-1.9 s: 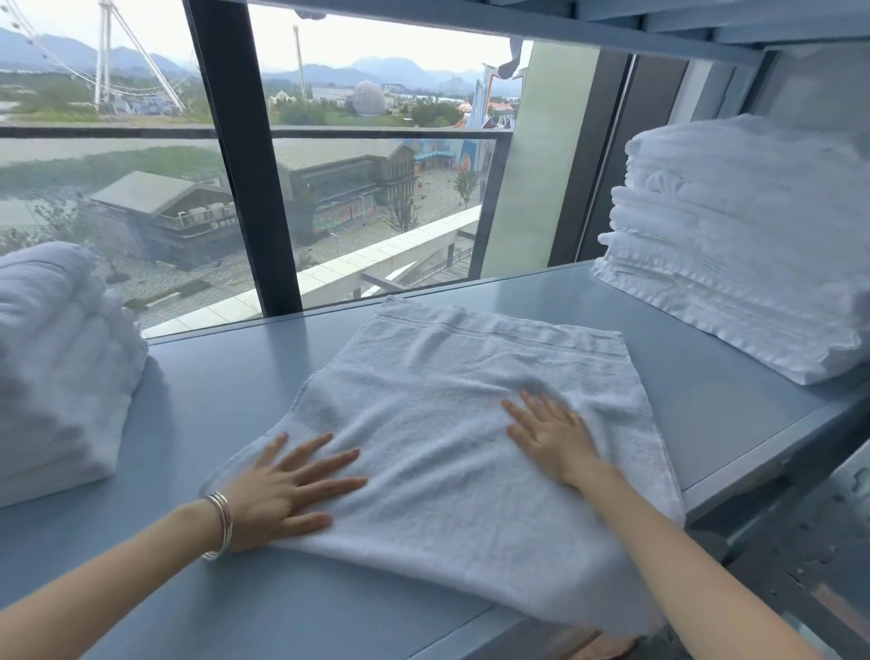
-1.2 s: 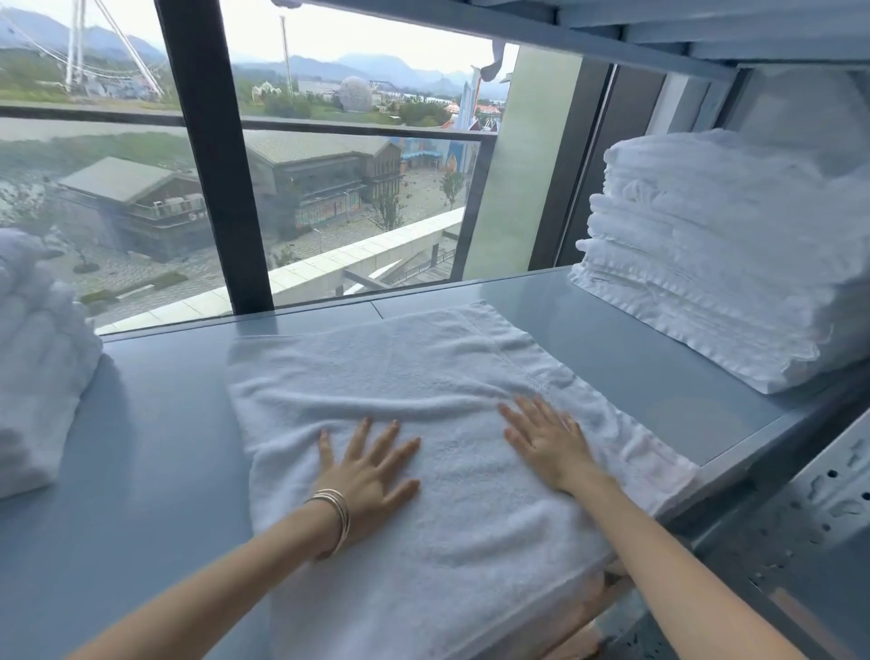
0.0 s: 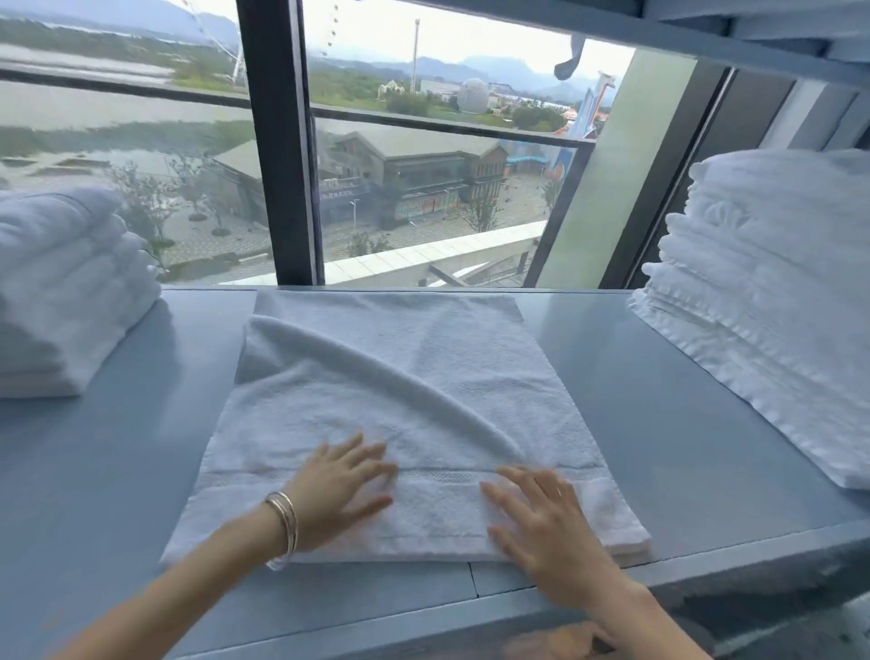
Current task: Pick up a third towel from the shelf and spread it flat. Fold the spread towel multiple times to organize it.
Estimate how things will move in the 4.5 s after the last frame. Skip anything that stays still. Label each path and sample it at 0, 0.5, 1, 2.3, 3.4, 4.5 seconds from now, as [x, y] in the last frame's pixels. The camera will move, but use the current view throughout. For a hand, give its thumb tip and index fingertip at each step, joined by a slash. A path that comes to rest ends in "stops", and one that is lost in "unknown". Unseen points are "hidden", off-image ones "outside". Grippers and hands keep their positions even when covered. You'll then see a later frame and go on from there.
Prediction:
white towel: [408, 415] [403, 468] [399, 560] [408, 419] [401, 411] [363, 459]
left hand: [396, 491]/[394, 463] outside/[374, 579] outside/[295, 656] [249, 344]/[266, 340] [338, 366]/[320, 340] [307, 532]/[301, 487]
right hand: [489, 521]/[485, 491] [528, 645]/[471, 557] outside [520, 345]/[529, 347] [489, 373]/[500, 350] [381, 485]/[407, 420]

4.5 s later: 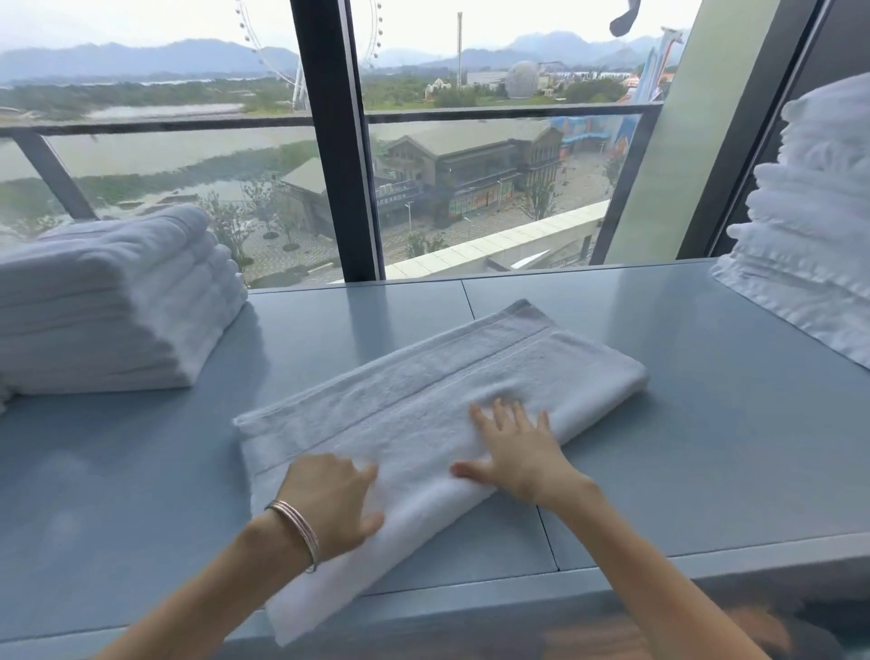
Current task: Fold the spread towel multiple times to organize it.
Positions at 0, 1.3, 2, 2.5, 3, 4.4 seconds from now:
white towel: [435, 435] [473, 436] [466, 309] [422, 410] [376, 395] [351, 404]
left hand: [388, 500]/[379, 461] [414, 404]/[419, 380] [373, 324]/[385, 312] [366, 401]/[381, 379] [335, 414]/[340, 400] [251, 476]/[255, 408]
right hand: [453, 460]/[475, 399] [535, 413]/[533, 387] [543, 349]/[519, 330] [484, 385]/[471, 356] [495, 425]/[476, 416] [405, 484]/[358, 443]

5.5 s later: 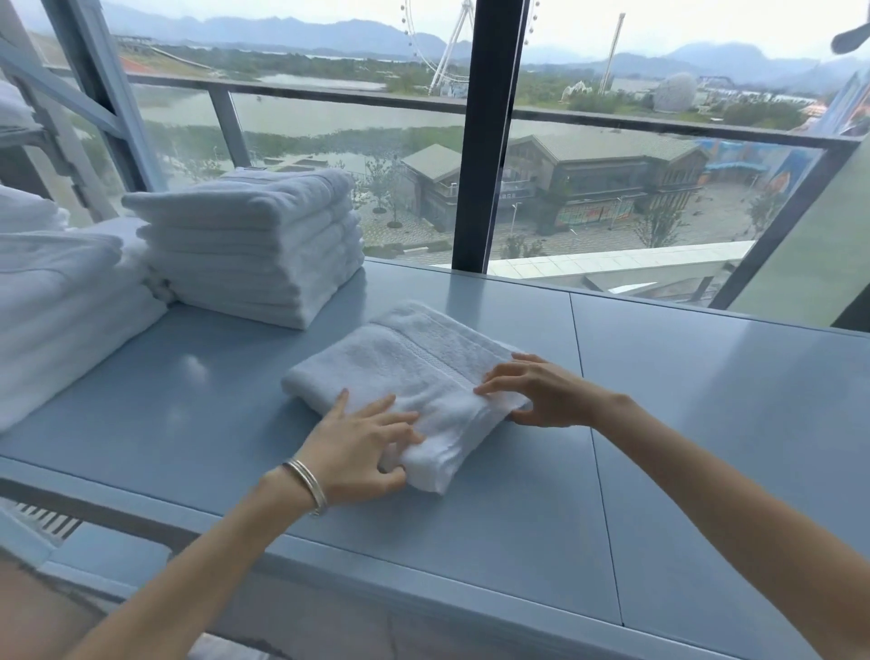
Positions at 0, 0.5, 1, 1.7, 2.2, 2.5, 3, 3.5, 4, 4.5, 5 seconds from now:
white towel: [408, 385] [375, 375] [383, 377] [384, 377] [336, 427] [295, 429] [168, 439] [185, 446] [92, 288] [238, 446] [222, 398]
left hand: [410, 470]/[427, 438] [370, 438]/[368, 381] [387, 395]/[392, 394] [413, 416]/[400, 378] [310, 396]/[324, 364] [252, 415]/[237, 376] outside/[110, 449] [103, 479]/[85, 460] [36, 320]/outside [190, 615]/[242, 492] [133, 502]/[185, 461]
right hand: [506, 412]/[475, 389] [470, 352]/[433, 352] [502, 390]/[469, 388] [437, 338]/[434, 324] [351, 384]/[331, 367] [345, 365]/[354, 347] [217, 411]/[194, 399] [163, 414]/[110, 422] [170, 258]/[184, 231] [380, 414]/[362, 392] [310, 344]/[324, 303]

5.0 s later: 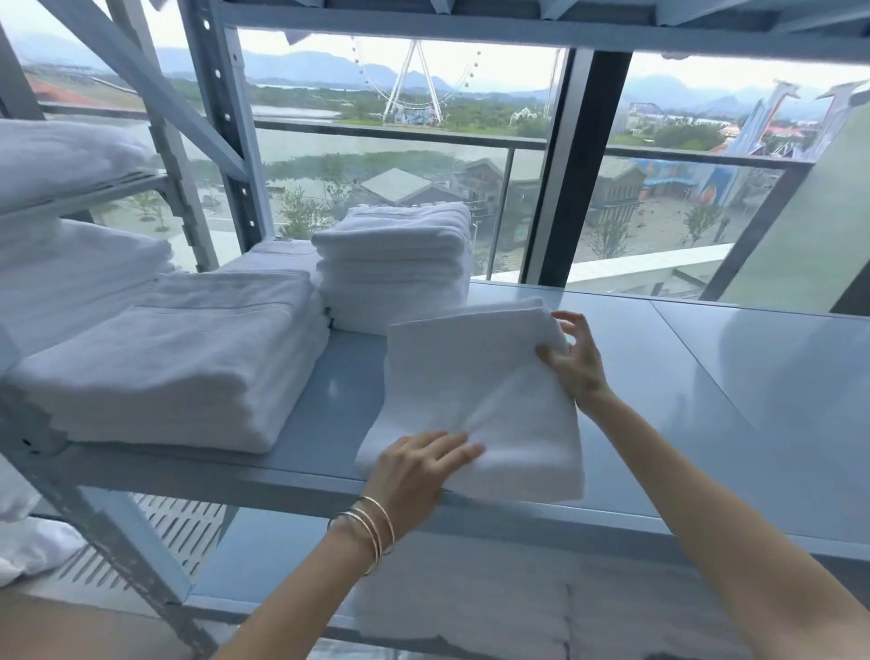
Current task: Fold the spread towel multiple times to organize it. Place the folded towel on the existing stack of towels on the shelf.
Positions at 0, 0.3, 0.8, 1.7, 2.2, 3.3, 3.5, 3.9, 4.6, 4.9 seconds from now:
white towel: [478, 401] [468, 420] [448, 431] [411, 397] [299, 298] [233, 115] [265, 233] [263, 233] [249, 242] [249, 242]
left hand: [434, 494]/[477, 454] [440, 515]/[444, 448] [420, 490]/[421, 454] [363, 370]/[366, 305] [235, 244]/[239, 186] [173, 113]/[183, 83] [224, 246]/[237, 239] [208, 250]/[225, 237] [185, 273]/[191, 265] [174, 271]/[191, 263]
right hand: [534, 352]/[541, 317] [489, 529]/[490, 433] [485, 504]/[474, 446] [490, 352]/[463, 309] [328, 229]/[290, 163] [277, 109]/[256, 88] [289, 251]/[277, 229] [302, 237]/[292, 224] [296, 265]/[291, 246] [311, 255]/[300, 267]

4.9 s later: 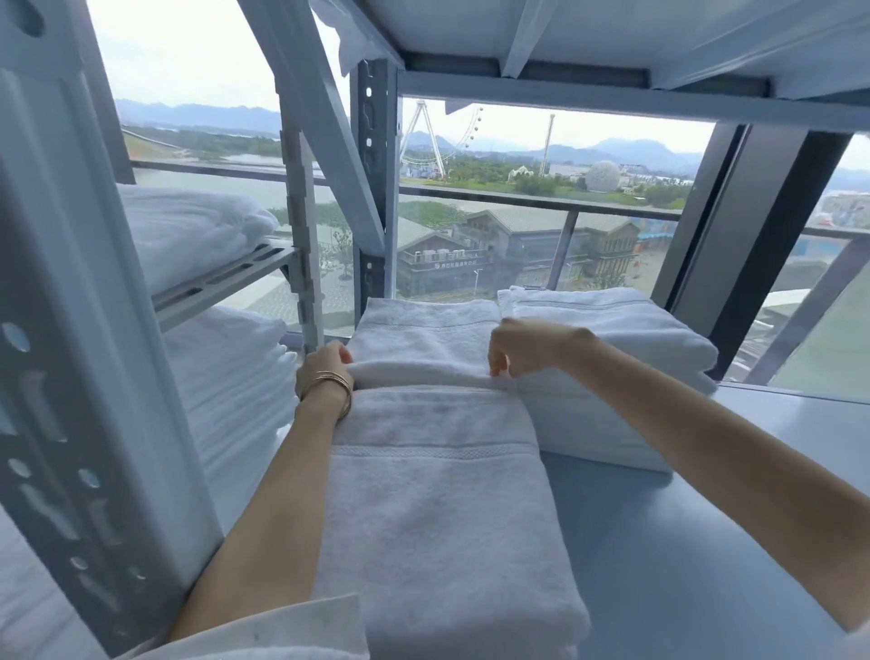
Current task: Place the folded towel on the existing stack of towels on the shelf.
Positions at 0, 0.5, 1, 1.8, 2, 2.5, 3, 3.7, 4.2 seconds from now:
left hand: [331, 375]/[348, 364] [482, 391]/[482, 391] [406, 375]/[418, 366] [358, 359]/[375, 341] [348, 365]/[348, 362] [437, 357]/[428, 356] [499, 342]/[520, 322] [517, 341]/[518, 328] [512, 306]/[525, 296]
right hand: [513, 362]/[492, 374] [492, 294]/[471, 306] [457, 313]/[465, 309] [436, 345]/[433, 320] [457, 387]/[437, 348] [481, 344]/[456, 343] [747, 347]/[702, 343] [690, 348]/[685, 353] [648, 338]/[635, 322]

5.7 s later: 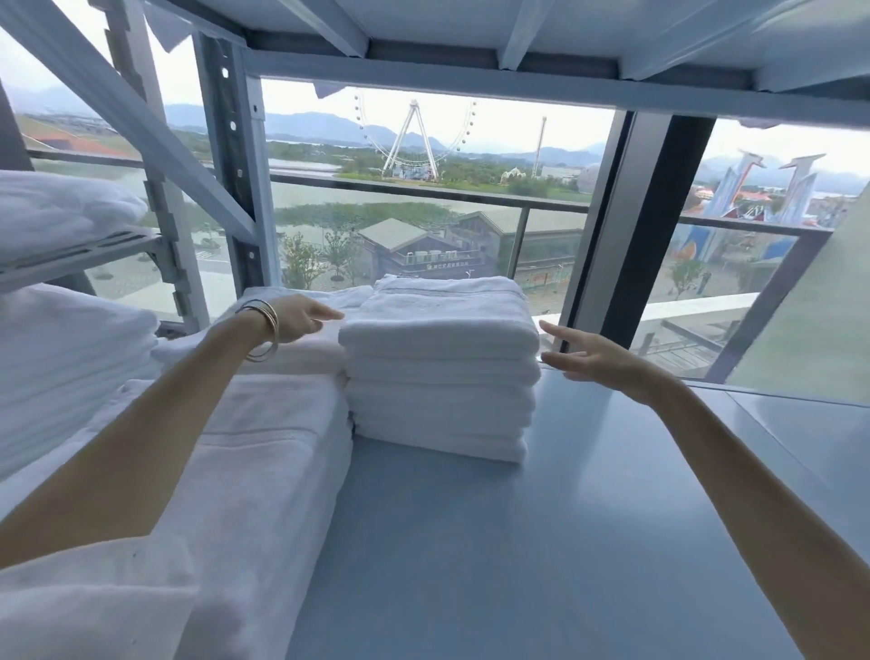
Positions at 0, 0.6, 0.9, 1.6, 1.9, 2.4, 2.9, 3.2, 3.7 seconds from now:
white towel: [292, 333] [292, 333] [292, 333] [292, 333] [292, 333] [271, 326] [271, 322] [268, 325] [260, 324]
left hand: [316, 325]/[337, 314] [263, 363]/[304, 340] [200, 450]/[220, 424] [138, 507]/[152, 459] [211, 431]/[214, 395] [189, 368]/[233, 328] [254, 364]/[272, 355] [218, 356]/[200, 361] [379, 353]/[389, 324]
right hand: [535, 357]/[532, 323] [546, 427]/[526, 415] [358, 464]/[337, 439] [193, 547]/[214, 542] [233, 451]/[237, 421] [290, 337]/[285, 333] [273, 357]/[304, 366] [292, 341]/[339, 353] [448, 330]/[464, 343]

